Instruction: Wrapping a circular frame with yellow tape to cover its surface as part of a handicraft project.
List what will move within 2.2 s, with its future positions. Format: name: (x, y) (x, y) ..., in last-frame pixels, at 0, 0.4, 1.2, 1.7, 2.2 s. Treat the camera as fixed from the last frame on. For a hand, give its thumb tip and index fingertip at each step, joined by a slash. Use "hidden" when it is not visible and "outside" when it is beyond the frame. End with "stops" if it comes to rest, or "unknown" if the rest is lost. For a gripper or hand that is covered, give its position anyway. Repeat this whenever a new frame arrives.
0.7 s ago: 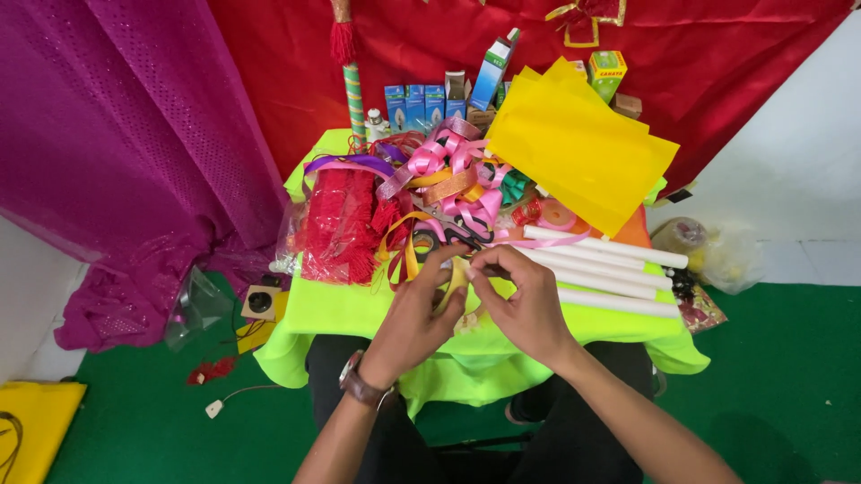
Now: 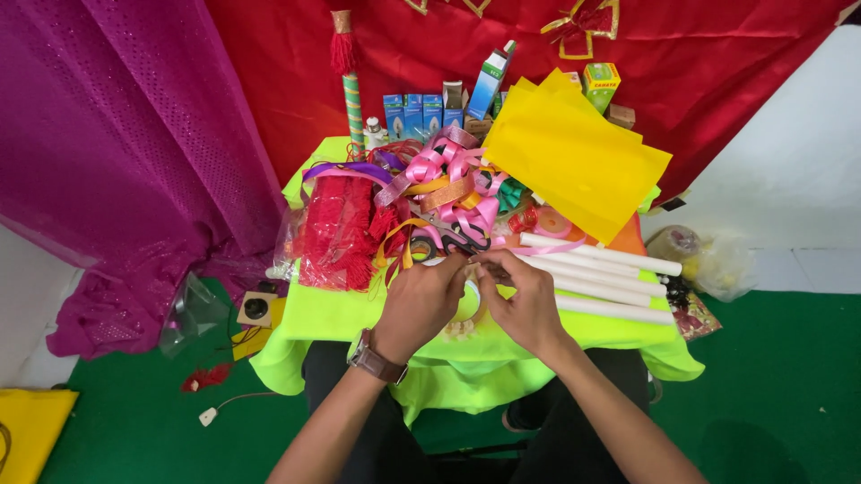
small yellow ribbon loop: (468, 270) (469, 269) (459, 270) (455, 276) (437, 282)
left hand: (459, 275)/(461, 278) (462, 272)/(459, 277) (463, 268)/(466, 260) (462, 259)/(469, 260) (449, 263)/(455, 258)
right hand: (480, 269)/(474, 259) (476, 268)/(473, 273) (477, 262)/(471, 267) (475, 251)/(465, 265) (495, 263)/(484, 271)

